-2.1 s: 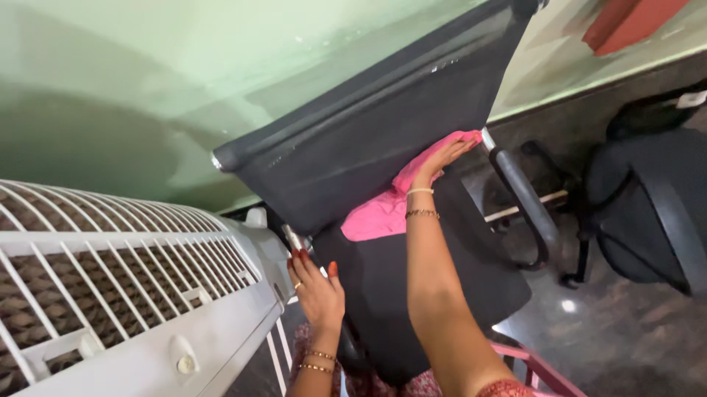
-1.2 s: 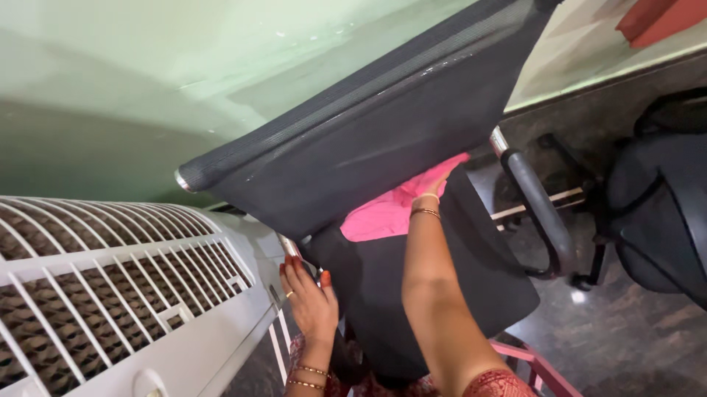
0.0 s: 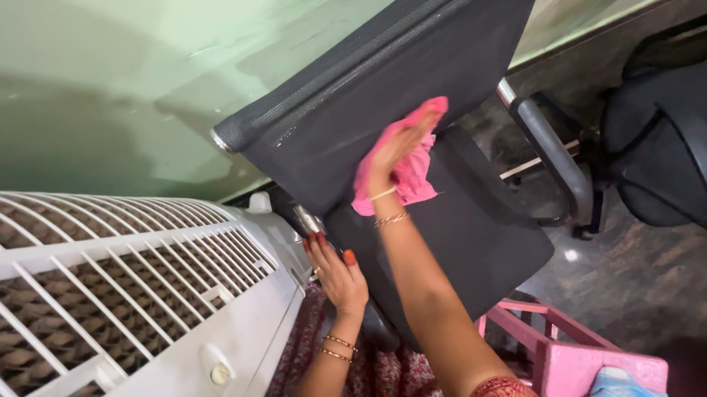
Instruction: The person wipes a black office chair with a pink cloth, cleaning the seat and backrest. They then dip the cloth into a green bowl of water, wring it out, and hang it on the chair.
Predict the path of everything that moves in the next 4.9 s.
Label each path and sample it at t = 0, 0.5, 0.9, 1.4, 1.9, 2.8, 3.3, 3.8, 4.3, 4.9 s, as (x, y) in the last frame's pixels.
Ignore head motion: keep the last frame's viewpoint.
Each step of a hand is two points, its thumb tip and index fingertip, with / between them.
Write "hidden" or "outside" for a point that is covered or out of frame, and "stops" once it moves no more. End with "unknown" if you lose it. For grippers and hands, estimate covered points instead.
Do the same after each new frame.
pink cloth: (402, 161) (375, 189) (374, 189) (377, 195) (396, 190) (371, 208) (369, 227) (419, 274) (407, 253) (446, 232)
right hand: (402, 127)/(431, 112) (320, 216)/(308, 209) (315, 211)/(300, 201) (326, 207)/(344, 188) (392, 167)/(392, 159) (402, 160)/(388, 152) (336, 217)/(339, 211) (389, 280)/(381, 257) (350, 261)/(337, 243) (427, 184)/(439, 162)

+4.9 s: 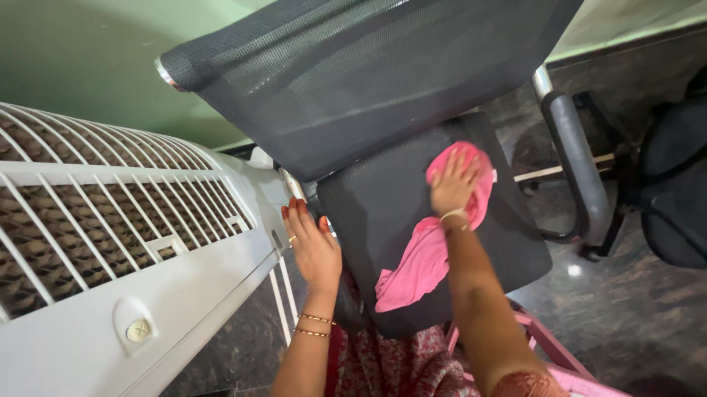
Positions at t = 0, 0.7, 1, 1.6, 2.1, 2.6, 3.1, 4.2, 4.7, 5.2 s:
pink cloth: (440, 226) (434, 216) (442, 220) (428, 233) (423, 224) (447, 238) (418, 267) (419, 216) (417, 206) (376, 238)
left hand: (322, 218)/(300, 201) (329, 227)/(315, 197) (334, 222)/(315, 197) (340, 223)/(313, 196) stops
right hand: (432, 171)/(450, 151) (421, 155)/(430, 132) (452, 148)/(475, 129) (415, 189)/(435, 167) (394, 182)/(398, 154) (479, 187)/(513, 173) (439, 252)/(459, 236) (436, 178)/(475, 175) (413, 156)/(449, 145) (357, 263)/(340, 246)

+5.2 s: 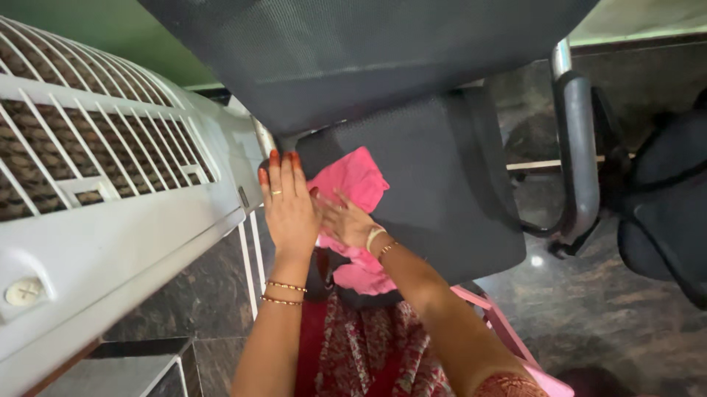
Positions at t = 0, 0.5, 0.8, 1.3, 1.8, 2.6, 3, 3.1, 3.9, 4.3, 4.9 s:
pink cloth: (351, 210) (422, 227) (367, 234) (395, 205) (428, 231) (361, 266) (408, 265) (417, 250) (384, 268) (396, 223) (440, 238)
left hand: (314, 191)/(291, 154) (314, 188)/(292, 153) (306, 193)/(290, 154) (298, 191)/(287, 151) (307, 191)/(289, 154) (314, 190)/(293, 154) stops
right hand: (329, 233)/(313, 213) (411, 200)/(414, 172) (350, 218)/(345, 193) (391, 150)/(401, 120) (474, 201)/(505, 190) (362, 264)/(349, 241) (433, 242)/(450, 223) (438, 213)/(464, 201) (385, 279)/(372, 256) (381, 236)/(377, 212) (433, 222)/(448, 203)

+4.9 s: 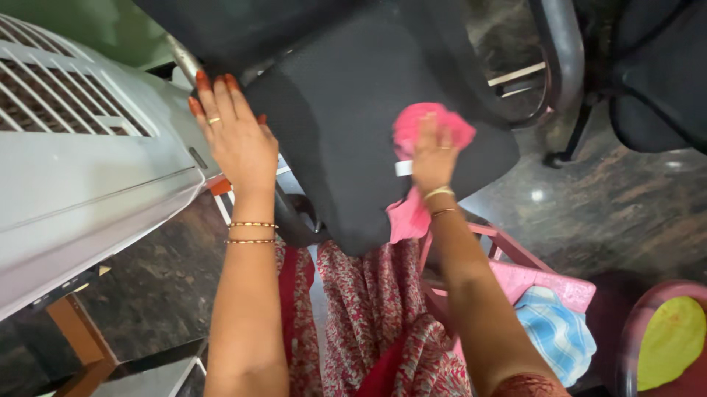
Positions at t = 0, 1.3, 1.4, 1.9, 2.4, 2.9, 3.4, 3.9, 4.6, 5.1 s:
pink cloth: (424, 160) (452, 175) (451, 168) (390, 219) (404, 212) (364, 225) (344, 187) (419, 166) (427, 194) (408, 202)
left hand: (263, 119)/(226, 76) (312, 188)/(273, 170) (311, 185)/(274, 169) (308, 185)/(276, 168) (308, 188)/(283, 172) (307, 188)/(284, 171) (303, 188)/(287, 171) (300, 187)/(284, 171) (306, 186)/(290, 173) (310, 188)/(293, 173)
right hand: (413, 145)/(424, 119) (443, 174)/(452, 151) (436, 165)/(449, 142) (340, 230)/(324, 215) (405, 227)/(387, 217) (353, 244)/(340, 227) (325, 160)/(316, 138) (458, 91)/(475, 77) (509, 141)/(519, 144) (472, 180)/(484, 181)

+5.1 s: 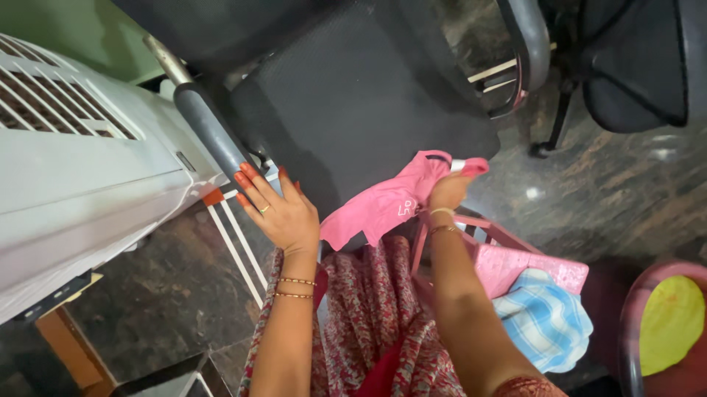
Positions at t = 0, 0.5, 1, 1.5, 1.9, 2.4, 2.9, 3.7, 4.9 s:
pink cloth: (398, 198) (357, 224) (337, 248) (354, 187) (351, 173) (328, 148) (392, 143) (355, 217) (318, 223)
left hand: (295, 182)/(278, 168) (303, 185)/(286, 168) (303, 188)/(287, 174) (297, 185)/(289, 172) (294, 182)/(288, 170) (295, 188)/(284, 172) (292, 181)/(281, 169) (309, 192)/(288, 169) (300, 219)/(251, 170)
right hand: (458, 171)/(470, 173) (383, 218)/(393, 218) (354, 242)/(365, 240) (333, 183)/(348, 152) (329, 159)/(339, 133) (301, 93)/(292, 66) (415, 84)/(436, 56) (348, 220)/(340, 203) (313, 229)/(321, 212)

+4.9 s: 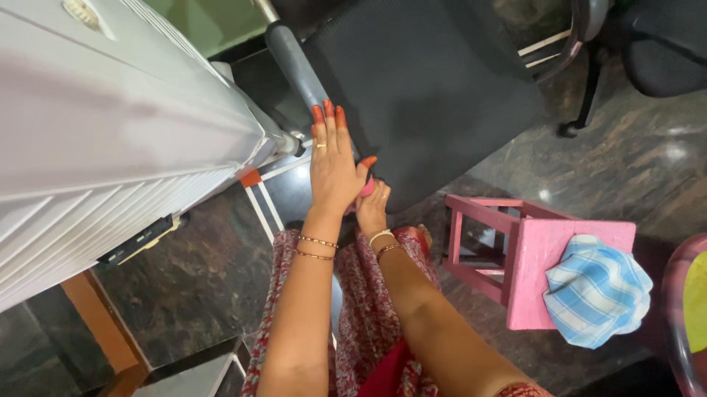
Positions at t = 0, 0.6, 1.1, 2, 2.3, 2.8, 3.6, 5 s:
pink cloth: (367, 190) (423, 198) (551, 97) (523, 76) (512, 80) (511, 87) (571, 55) outside
left hand: (374, 161)/(335, 109) (372, 158)/(340, 118) (460, 168)/(441, 129) (458, 150)/(453, 125) (459, 149)/(454, 124) (458, 149)/(452, 125) (458, 146)/(451, 126) (417, 106)/(414, 81)
right hand: (361, 196)/(371, 178) (459, 186)/(464, 178) (582, 86)/(599, 65) (517, 78)/(543, 66) (509, 86)/(530, 74) (511, 96)/(531, 77) (582, 63)/(592, 45) outside

